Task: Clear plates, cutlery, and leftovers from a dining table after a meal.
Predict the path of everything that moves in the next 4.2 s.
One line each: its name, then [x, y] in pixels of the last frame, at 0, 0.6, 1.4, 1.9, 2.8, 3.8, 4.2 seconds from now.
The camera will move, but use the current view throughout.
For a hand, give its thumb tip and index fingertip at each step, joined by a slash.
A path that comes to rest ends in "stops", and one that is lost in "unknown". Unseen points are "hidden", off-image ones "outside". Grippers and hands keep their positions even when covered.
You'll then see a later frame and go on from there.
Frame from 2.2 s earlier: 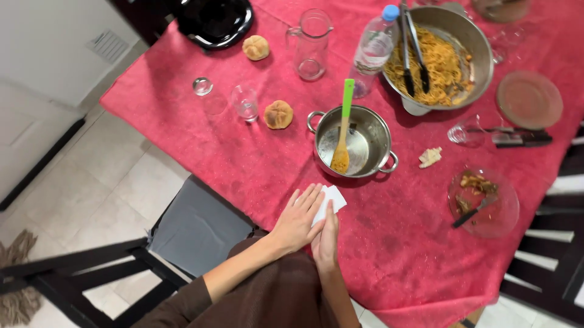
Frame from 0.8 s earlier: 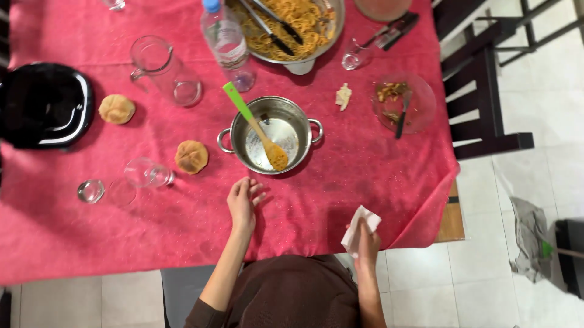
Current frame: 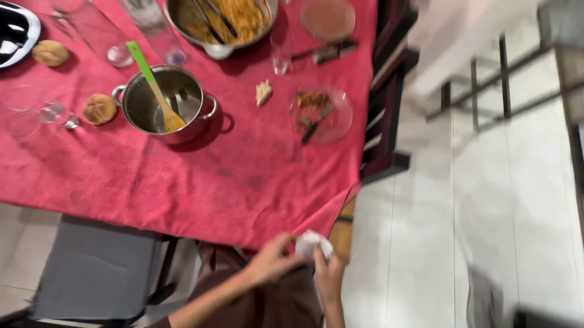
white paper napkin: [313, 246] [431, 221] [470, 97] [463, 3] outside outside outside
left hand: [301, 258]/[300, 244] [451, 221]/[443, 224] [502, 79]/[492, 86] outside outside outside outside
right hand: [320, 250]/[317, 252] [437, 222]/[430, 220] [478, 103]/[471, 102] [467, 4]/[461, 7] outside outside outside

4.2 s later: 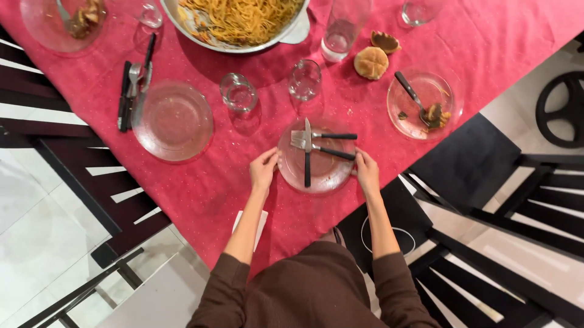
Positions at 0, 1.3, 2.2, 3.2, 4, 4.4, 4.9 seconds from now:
clear glass plate: [317, 156] [254, 178] [254, 178] [254, 178] [258, 175] [259, 172] [238, 166]
clear glass plate with crumbs: [317, 158] [253, 180] stops
black-handled knife: [308, 152] [241, 174] [220, 178] [122, 91] [118, 99] stops
pair of black-handled forks: [323, 143] [255, 165] [241, 165] [133, 83] [132, 93] stops
left hand: [275, 155]/[276, 147] [249, 190]/[241, 194] [234, 193]/[237, 192] [120, 102]/[109, 100] [221, 171]/[216, 163] [220, 169]/[215, 164] [189, 166]/[190, 163]
right hand: [358, 154]/[354, 147] [271, 173]/[262, 155] [241, 182]/[238, 178] [278, 212]/[275, 211] [279, 209]/[282, 206] [281, 204]/[289, 200] [262, 190]/[269, 183]

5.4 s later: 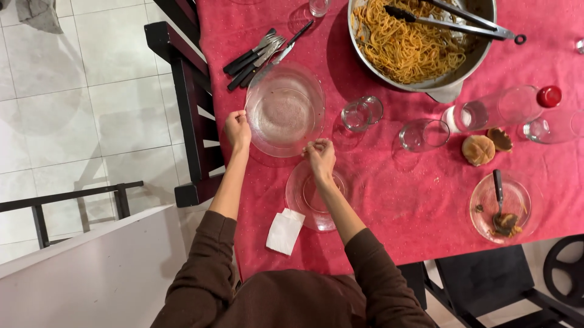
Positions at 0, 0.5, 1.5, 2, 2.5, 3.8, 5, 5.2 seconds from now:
clear glass plate with crumbs: [321, 194] [321, 194] [307, 204] [246, 211] [267, 122] outside outside outside
left hand: [242, 113]/[243, 112] [245, 120]/[245, 113] [272, 203]/[277, 198] [172, 213]/[178, 212] outside outside outside outside
right hand: [310, 144]/[316, 140] [335, 154]/[341, 144] [319, 235]/[322, 216] [261, 261]/[265, 223] [271, 179]/[278, 143] outside outside outside

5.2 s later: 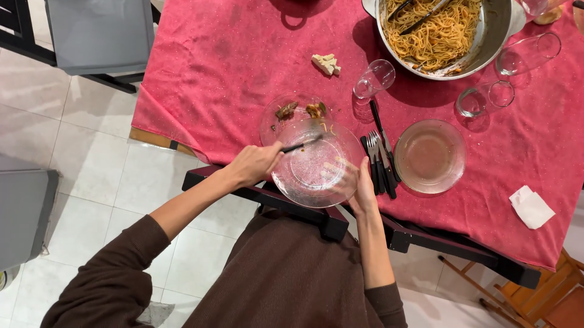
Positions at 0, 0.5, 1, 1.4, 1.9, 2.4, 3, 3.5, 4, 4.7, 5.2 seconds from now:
clear glass plate with crumbs: [318, 164] [310, 166] [308, 161] [319, 162] [366, 162] [453, 158] [431, 160] stops
black-handled fork: [299, 145] [293, 135] [293, 136] [272, 121] [267, 129] [273, 130] stops
left hand: [282, 154]/[276, 151] [275, 145]/[268, 147] [274, 139]/[266, 139] [260, 128]/[254, 130] [251, 125]/[247, 131] [251, 128]/[244, 120] [246, 121]/[244, 117] [241, 112]/[235, 99] [345, 226]/[344, 212] outside outside
right hand: [368, 158]/[337, 159] [360, 163]/[329, 164] [351, 165]/[325, 170] [361, 168]/[336, 172] [404, 180]/[378, 174] [481, 184]/[458, 173] [450, 185]/[431, 178] [426, 192]/[419, 193] [544, 310]/[524, 289] [524, 248]/[510, 245] [581, 205]/[568, 207]

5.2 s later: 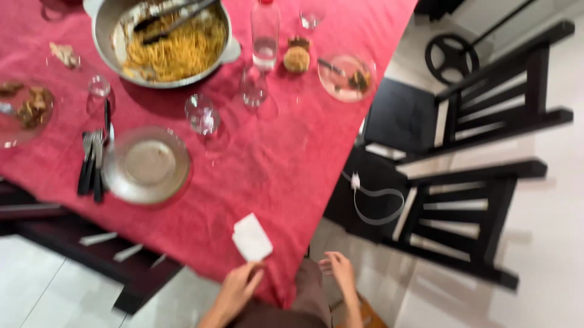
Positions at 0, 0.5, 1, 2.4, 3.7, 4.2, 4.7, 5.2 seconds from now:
clear glass dinner plate: [347, 77] [347, 77] [348, 71] [212, 265] outside outside outside outside
black-handled spoon: [337, 71] [337, 71] [337, 71] [231, 224] [5, 161] [22, 139] [27, 132] [39, 153]
left hand: [263, 276]/[264, 266] [322, 122]/[324, 110] [299, 175]/[296, 169] outside/[164, 315] outside outside outside outside
right hand: [331, 253]/[324, 254] [356, 110]/[352, 106] [352, 93]/[354, 91] [260, 270]/[253, 249] [25, 132]/[40, 120] [9, 129]/[32, 123] [14, 142]/[33, 138] [4, 140]/[18, 137]

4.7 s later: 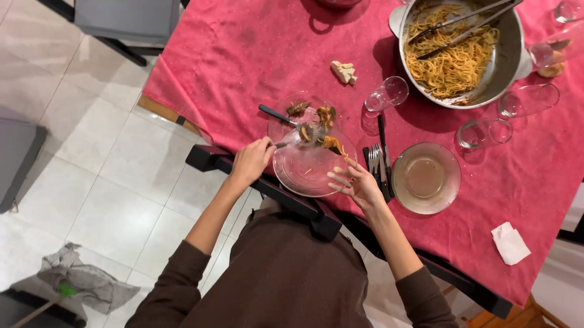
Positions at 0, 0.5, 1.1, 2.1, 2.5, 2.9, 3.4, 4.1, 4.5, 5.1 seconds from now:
clear glass dinner plate: [315, 159] [311, 161] [316, 162] [326, 164] [329, 155] [329, 157] [323, 160] [321, 162] [325, 162] [328, 160]
black-handled spoon: [288, 140] [306, 161] [297, 153] [291, 128] [296, 170] [291, 131] [305, 148] [292, 134] [292, 128] [288, 140]
left hand: [274, 148]/[269, 146] [295, 163]/[293, 161] [284, 156]/[281, 154] [273, 138]/[269, 137] [286, 173]/[284, 171] [279, 139]/[274, 139] [299, 158]/[295, 156] [285, 145]/[281, 143] [278, 139]/[274, 138] [275, 147]/[272, 144]
right hand: [351, 165]/[346, 157] [347, 165]/[341, 158] [352, 167]/[346, 159] [363, 171]/[357, 163] [366, 167]/[361, 158] [368, 166]/[362, 156] [358, 166]/[353, 157] [358, 168]/[352, 159] [362, 169]/[356, 160] [365, 169]/[360, 160]

